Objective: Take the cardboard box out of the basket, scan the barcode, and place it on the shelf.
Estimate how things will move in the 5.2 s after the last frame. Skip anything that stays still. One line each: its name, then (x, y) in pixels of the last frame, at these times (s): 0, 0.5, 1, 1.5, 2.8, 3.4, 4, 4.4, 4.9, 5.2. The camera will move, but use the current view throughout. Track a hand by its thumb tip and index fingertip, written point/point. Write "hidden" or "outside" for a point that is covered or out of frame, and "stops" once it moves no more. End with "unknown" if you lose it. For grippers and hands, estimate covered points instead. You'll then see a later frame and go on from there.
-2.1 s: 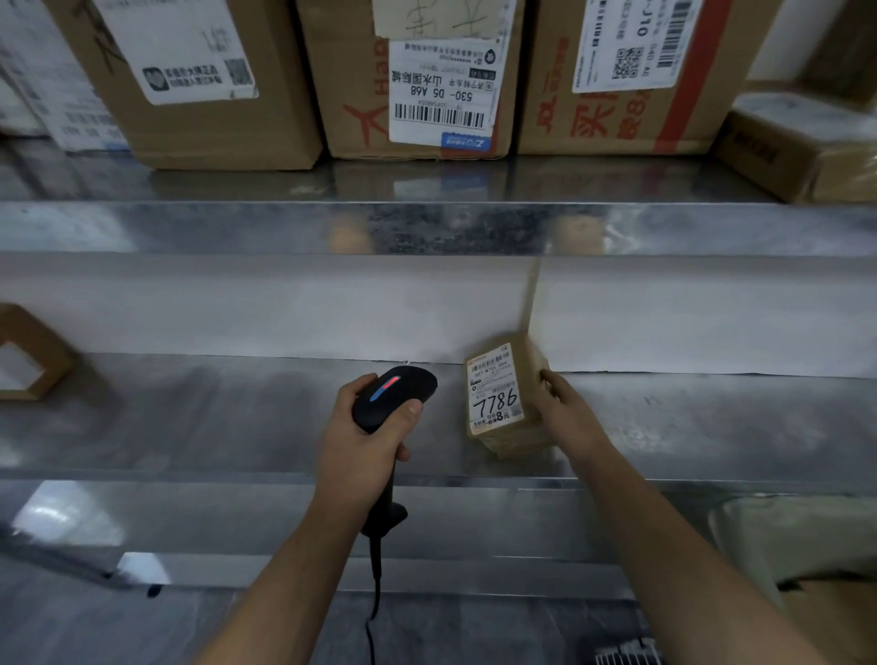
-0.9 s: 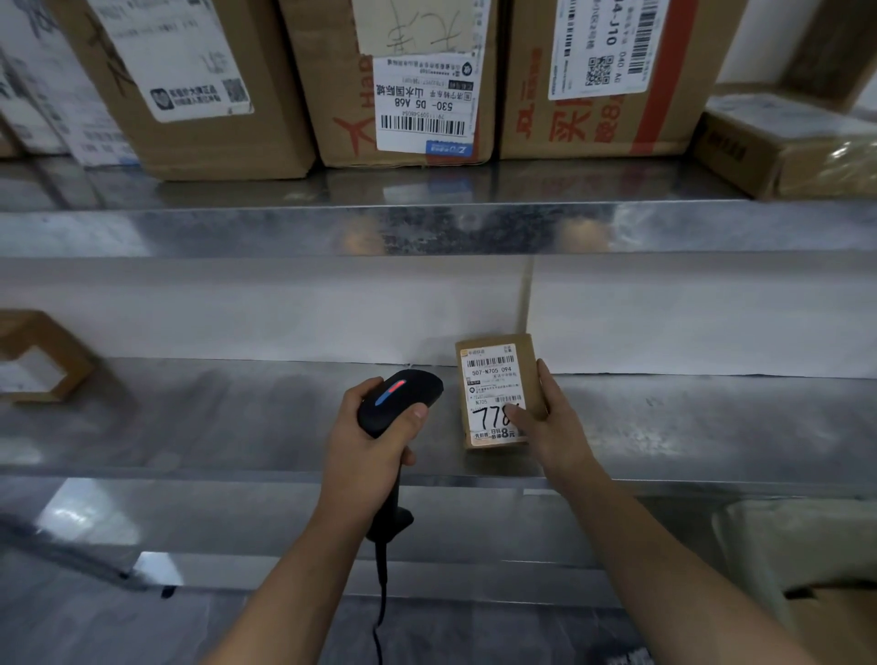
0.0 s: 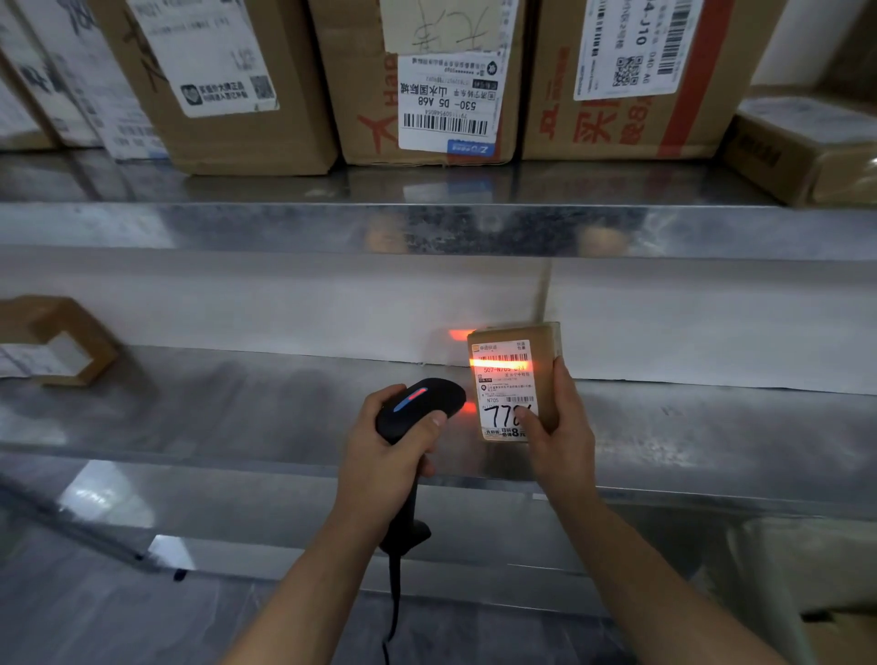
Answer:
black handheld barcode scanner: (417, 415) (414, 411) (400, 419) (382, 425) outside outside outside outside outside outside
small cardboard box marked 7786: (515, 381) (521, 380) (522, 381) (518, 382) (288, 421) (164, 367) (139, 353) (142, 355) (149, 354) (152, 352)
left hand: (436, 414)/(413, 384) (431, 407)/(412, 383) (414, 412)/(402, 396) (396, 419)/(381, 398) outside outside outside outside outside outside
right hand: (521, 410)/(561, 360) (525, 407)/(566, 356) (524, 408)/(565, 359) (518, 411)/(559, 362) (234, 466)/(264, 407) (102, 393)/(127, 335) (88, 366)/(114, 316) (83, 376)/(119, 326) (84, 371)/(127, 323) (85, 371)/(127, 324)

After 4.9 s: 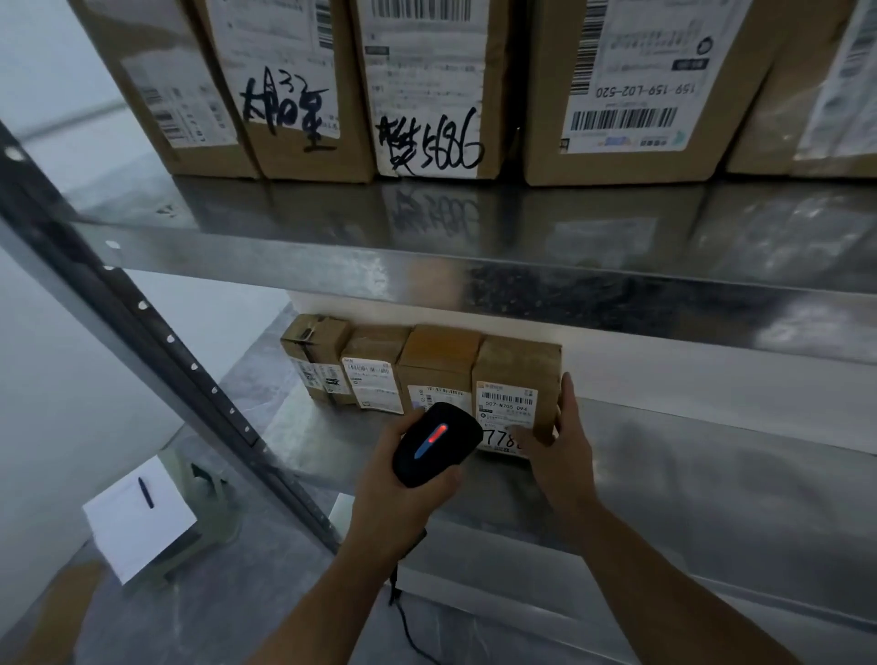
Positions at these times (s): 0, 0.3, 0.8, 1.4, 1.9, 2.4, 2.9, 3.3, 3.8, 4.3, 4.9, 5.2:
black handheld barcode scanner: (434, 446) (426, 451) (421, 456) (623, 519) outside hidden hidden hidden hidden hidden hidden hidden
small cardboard box marked 7786: (517, 398) (519, 395) (522, 395) (497, 392) stops
left hand: (461, 476)/(430, 416) (451, 488)/(416, 421) (445, 491)/(418, 421) (654, 570)/(620, 476) outside unknown
right hand: (514, 431)/(563, 376) (512, 430)/(560, 376) (511, 426)/(572, 380) (701, 528)/(742, 491) outside unknown

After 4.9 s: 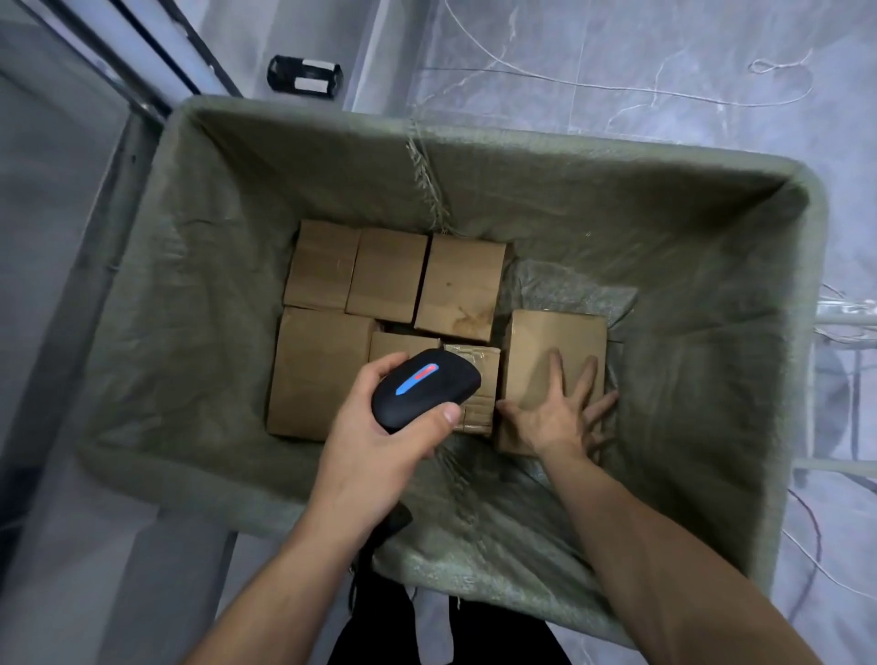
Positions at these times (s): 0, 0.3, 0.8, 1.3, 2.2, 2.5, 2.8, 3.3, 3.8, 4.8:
black handheld barcode scanner: (423, 392) (404, 401) (233, 592) outside hidden hidden hidden hidden hidden hidden
larger cardboard box with white label: (554, 383) (553, 380) (556, 406) (87, 661) outside outside outside outside outside hidden
left hand: (452, 418)/(417, 365) (441, 427)/(399, 365) (279, 658)/(232, 515) outside unknown
right hand: (498, 401)/(554, 349) (498, 401)/(548, 347) (487, 431)/(555, 356) (87, 634)/(117, 476) outside outside outside outside outside unknown

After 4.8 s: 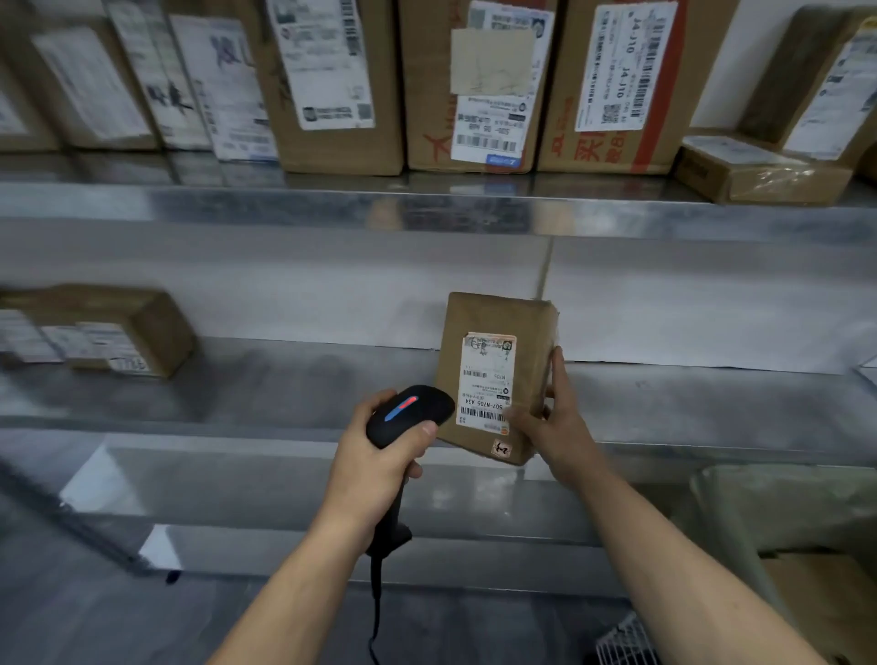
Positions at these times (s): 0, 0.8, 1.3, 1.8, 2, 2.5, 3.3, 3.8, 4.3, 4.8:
black handheld barcode scanner: (407, 421) (192, 469) (96, 442) (75, 369) (59, 354) (57, 333) (88, 333) (211, 350) (442, 406) (701, 529)
larger cardboard box with white label: (496, 376) (327, 391) (237, 355) (198, 316) (192, 315) (172, 308) (161, 303) (161, 303) hidden hidden
left hand: (431, 427)/(405, 392) (212, 474)/(199, 435) (116, 438)/(97, 415) (102, 359)/(72, 351) (82, 347)/(62, 339) (76, 333)/(59, 320) (100, 337)/(94, 316) (222, 357)/(221, 331) (446, 423)/(460, 393) (721, 569)/(719, 516)
right hand: (511, 412)/(550, 345) (354, 421)/(400, 349) (268, 393)/(301, 325) (223, 355)/(258, 291) (219, 355)/(252, 297) (197, 342)/(240, 298) (211, 348)/(255, 314) (305, 370)/(338, 355) (535, 453)/(574, 448) (826, 651)/(873, 648)

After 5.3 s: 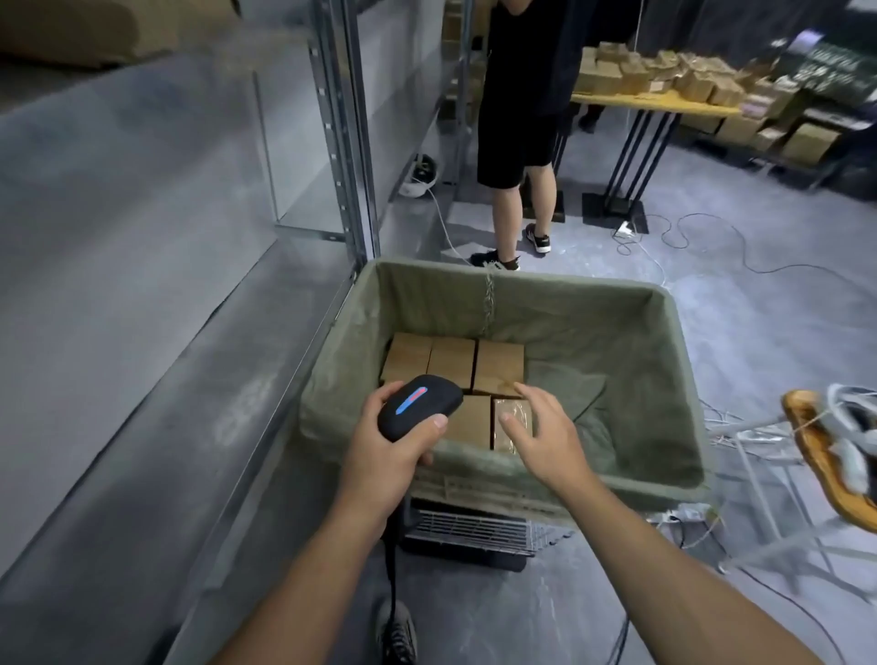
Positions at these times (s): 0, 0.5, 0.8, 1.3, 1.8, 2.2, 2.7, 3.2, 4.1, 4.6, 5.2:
black handheld barcode scanner: (417, 413) (441, 346) (449, 340) (466, 351) (468, 353) (463, 353) (464, 348) (450, 337) (368, 451) (389, 490) (446, 505)
small taped cardboard box marked 2851: (511, 424) (511, 424) (512, 415) (524, 429) (535, 429) (547, 435) (541, 429) (519, 381) (444, 381) (445, 377) (478, 365)
left hand: (443, 421)/(417, 386) (463, 350)/(440, 325) (464, 344)/(446, 324) (487, 352)/(464, 340) (482, 349)/(462, 345) (476, 349)/(458, 344) (481, 345)/(458, 333) (474, 336)/(442, 322) (405, 450)/(364, 413) (429, 490)/(372, 449) (492, 501)/(419, 463)
right hand: (503, 414)/(515, 386) (502, 380)/(517, 364) (496, 402)/(506, 388) (510, 433)/(531, 404) (514, 430)/(537, 391) (516, 441)/(549, 401) (531, 429)/(558, 397) (517, 391)/(538, 353) (442, 407)/(469, 323) (447, 402)/(463, 312) (481, 390)/(483, 300)

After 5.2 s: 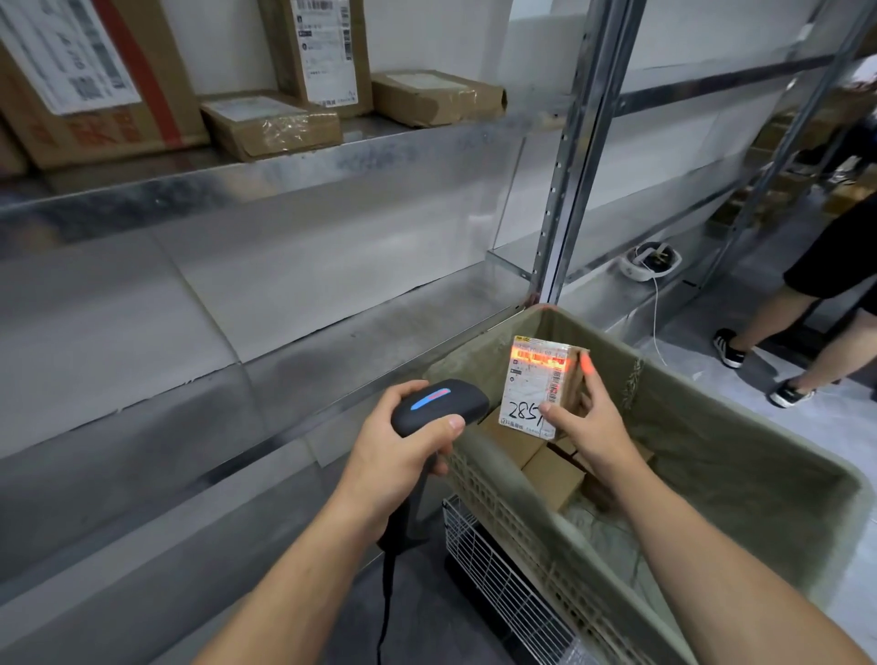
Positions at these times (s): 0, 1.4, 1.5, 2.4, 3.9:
black handheld barcode scanner: (436, 413) (468, 422) (468, 429) (449, 443) outside
small taped cardboard box marked 2851: (544, 388) (548, 385) (548, 387) (530, 405) (162, 466)
left hand: (459, 423)/(439, 387) (494, 455)/(471, 392) (494, 463)/(472, 400) (476, 480)/(457, 410) outside
right hand: (535, 407)/(579, 344) (561, 395)/(534, 333) (563, 398)/(536, 336) (550, 429)/(514, 348) (177, 492)/(178, 383)

